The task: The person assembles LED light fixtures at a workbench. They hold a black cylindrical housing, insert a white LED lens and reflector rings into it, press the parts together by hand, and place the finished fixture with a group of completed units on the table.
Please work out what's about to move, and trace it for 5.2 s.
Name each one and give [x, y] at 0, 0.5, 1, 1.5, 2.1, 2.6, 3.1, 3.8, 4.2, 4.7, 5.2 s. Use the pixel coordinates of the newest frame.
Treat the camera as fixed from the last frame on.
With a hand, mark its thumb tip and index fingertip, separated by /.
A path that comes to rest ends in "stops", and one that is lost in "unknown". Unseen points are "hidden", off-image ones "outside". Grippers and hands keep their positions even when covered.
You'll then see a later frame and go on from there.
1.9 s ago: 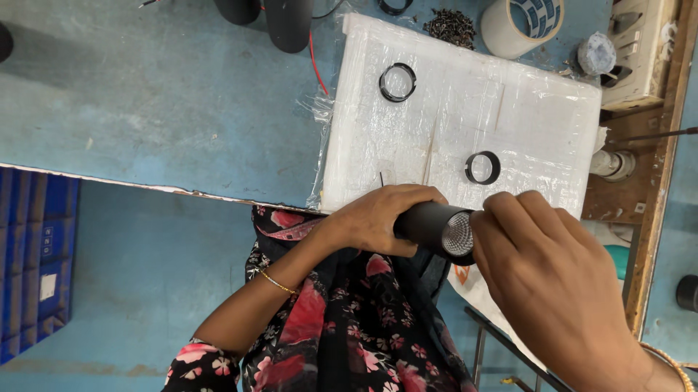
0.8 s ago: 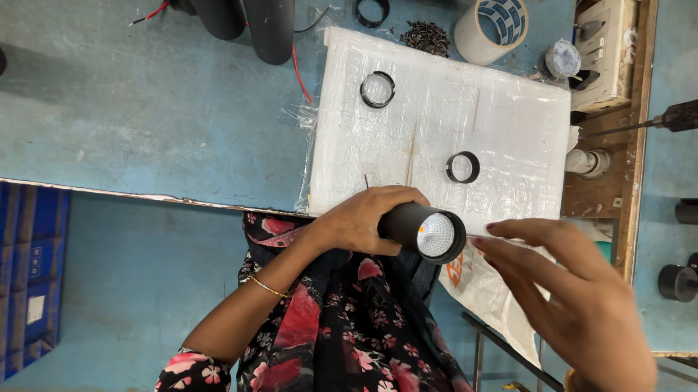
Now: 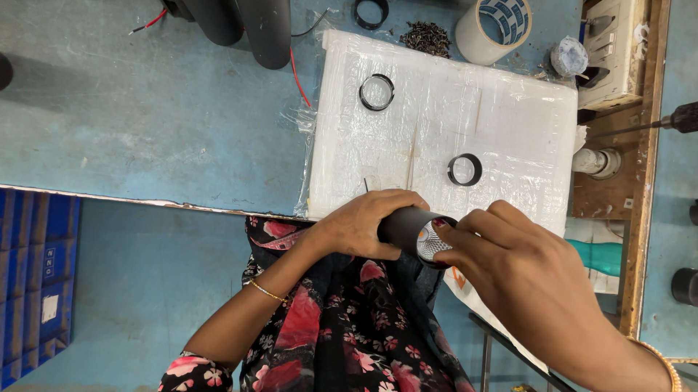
black cylindrical light housing with reflector: [412, 232] [411, 223] [414, 220] [405, 219] [400, 221] [401, 221] [406, 213] [403, 213] [405, 212] [402, 212] [413, 214]
black plastic retaining ring: [465, 170] [465, 170] [465, 170] [465, 170] [465, 170] [465, 170] [465, 170] [456, 173] [484, 193] [437, 229] [443, 229]
left hand: [397, 256]/[424, 212] [399, 249]/[424, 207] [396, 244]/[422, 204] [392, 246]/[416, 205] [390, 248]/[416, 205] [391, 247]/[416, 204] [391, 240]/[414, 199] [388, 238]/[411, 197] [390, 237]/[413, 197] [392, 240]/[415, 200] [402, 242]/[428, 198]
right hand: [443, 264]/[442, 233] [453, 245]/[453, 209] [450, 209]/[457, 155] [456, 247]/[442, 223] [437, 256]/[424, 222] [440, 249]/[430, 216] [470, 221]/[466, 191] [452, 192]/[444, 160] [493, 215]/[480, 173] [438, 262]/[445, 200] [441, 260]/[443, 199]

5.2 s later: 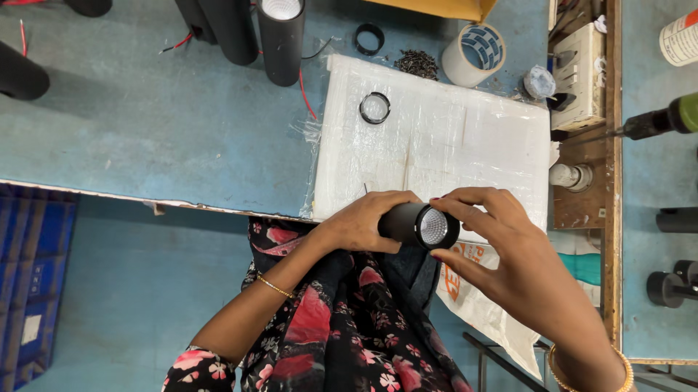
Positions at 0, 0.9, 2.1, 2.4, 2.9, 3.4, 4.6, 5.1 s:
black cylindrical light housing with reflector: [408, 223] [423, 225] [425, 224] [424, 223] [425, 223] [426, 222] [421, 218] [420, 220]
left hand: [398, 250]/[422, 208] [410, 255]/[432, 212] stops
right hand: [436, 260]/[437, 203] [451, 260]/[453, 204] [454, 257]/[453, 201] [457, 258]/[449, 199] [458, 255]/[450, 199] [458, 252]/[450, 204] [465, 250]/[448, 198] [452, 252]/[446, 203]

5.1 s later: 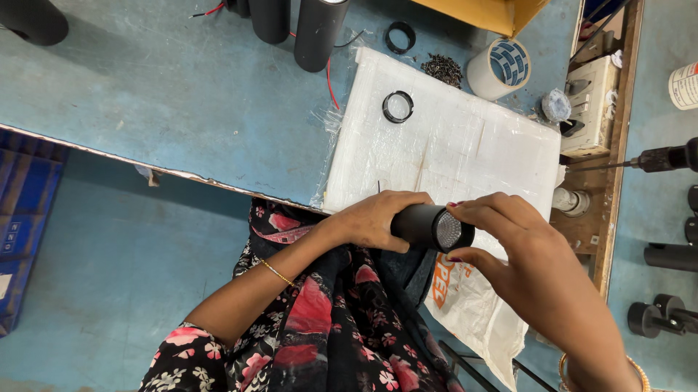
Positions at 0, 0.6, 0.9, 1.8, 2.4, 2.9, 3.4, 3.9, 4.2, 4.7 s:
black plastic retaining ring: [454, 230] [458, 139] [439, 125] stops
black plastic retaining ring: [397, 107] [397, 107] [397, 107] [456, 205] [488, 238] [452, 237] [453, 237] [450, 235] stops
left hand: [406, 252]/[431, 214] [400, 248]/[426, 211] [398, 245]/[424, 210] [398, 255]/[427, 220] [399, 254]/[428, 215] [402, 256]/[431, 223] [403, 257]/[433, 224] [404, 256]/[433, 224] [405, 256]/[433, 224] [431, 249]/[432, 205]
right hand: [453, 259]/[453, 210] [455, 156]/[462, 119] [400, 131]/[407, 83] [444, 224]/[464, 204] [482, 277]/[487, 224] [445, 273]/[457, 213] [453, 273]/[466, 214] [447, 268]/[458, 213] [447, 268]/[459, 217] [439, 258]/[468, 213]

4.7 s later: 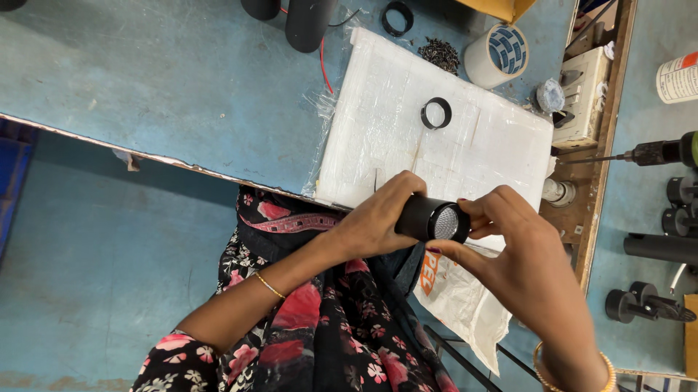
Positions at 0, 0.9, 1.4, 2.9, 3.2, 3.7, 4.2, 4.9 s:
black cylindrical light housing with reflector: [418, 218] [433, 207] [440, 210] [408, 220] [404, 215] [403, 210] [404, 219] [392, 225]
black plastic retaining ring: [448, 222] [451, 206] [449, 207] [414, 221] [410, 216] [409, 209] [411, 220] [395, 227]
left hand: [422, 239]/[425, 194] [429, 238]/[449, 201] [437, 237]/[447, 205] [405, 250]/[421, 214] [406, 248]/[419, 222] [401, 243]/[414, 212] [405, 252]/[414, 222] [397, 209]/[411, 210]
right hand: [432, 248]/[461, 204] [469, 176]/[464, 205] [460, 189]/[446, 185] [425, 199]/[431, 208] [427, 197]/[422, 201] [422, 226]/[415, 202] [421, 224]/[416, 204] [411, 235]/[407, 210]

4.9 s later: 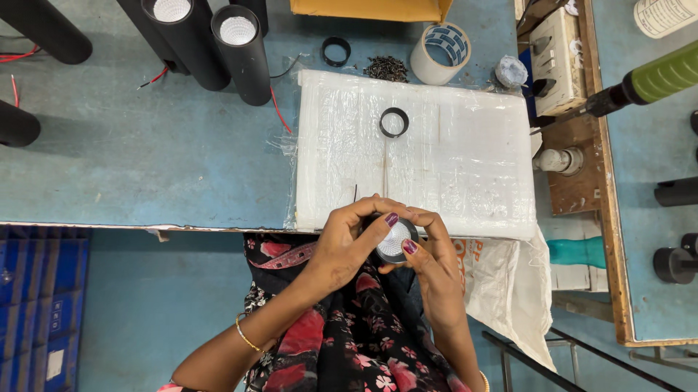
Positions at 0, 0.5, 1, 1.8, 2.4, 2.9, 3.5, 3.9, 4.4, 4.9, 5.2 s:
black cylindrical light housing with reflector: [392, 237] [387, 234] [388, 233] [380, 218] [383, 205] [384, 203] [378, 222] [385, 169] stops
black plastic retaining ring: [395, 238] [392, 236] [392, 234] [382, 215] [384, 204] [387, 202] [381, 222] [392, 160] stops
left hand: [390, 221]/[406, 218] [399, 218]/[407, 217] [398, 212]/[407, 215] [385, 262]/[380, 213] [381, 237]/[383, 202] [385, 235]/[385, 199] [375, 227]/[367, 197] [387, 150]/[383, 129] [387, 162]/[378, 131] [376, 153]/[375, 148] [378, 160]/[377, 150]
right hand: [412, 243]/[404, 219] [415, 230]/[404, 215] [412, 225]/[400, 213] [402, 206]/[393, 203] [395, 183]/[392, 197] [390, 178]/[394, 194] [395, 199]/[384, 201] [419, 162]/[398, 147] [405, 151]/[399, 157] [402, 164]/[398, 166] [402, 148]/[401, 164]

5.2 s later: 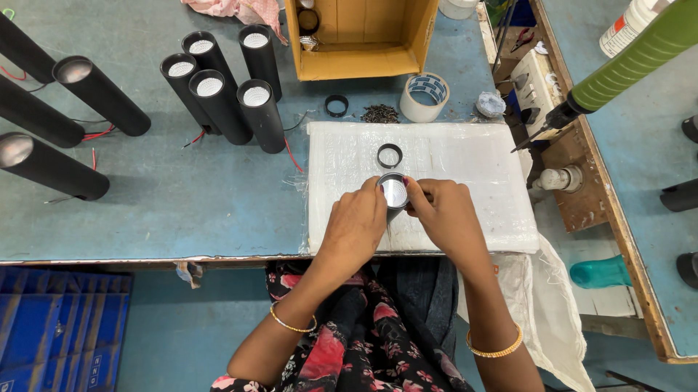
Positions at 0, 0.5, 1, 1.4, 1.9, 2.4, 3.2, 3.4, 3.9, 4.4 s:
left hand: [384, 192]/[382, 184] [391, 174]/[389, 179] [381, 195]/[400, 161] [380, 202]/[397, 162] [389, 207]/[398, 184] [380, 201]/[394, 189] [395, 196]/[400, 195] [401, 184]/[399, 192] [396, 189]/[402, 192] [378, 174]/[397, 175]
right hand: [404, 180]/[406, 195] [412, 187]/[406, 183] [417, 181]/[402, 179] [412, 195]/[399, 178] [403, 200]/[392, 183] [403, 204]/[402, 188] [393, 205]/[412, 187] [394, 206]/[411, 188] [389, 210]/[409, 191] [392, 200]/[408, 183]

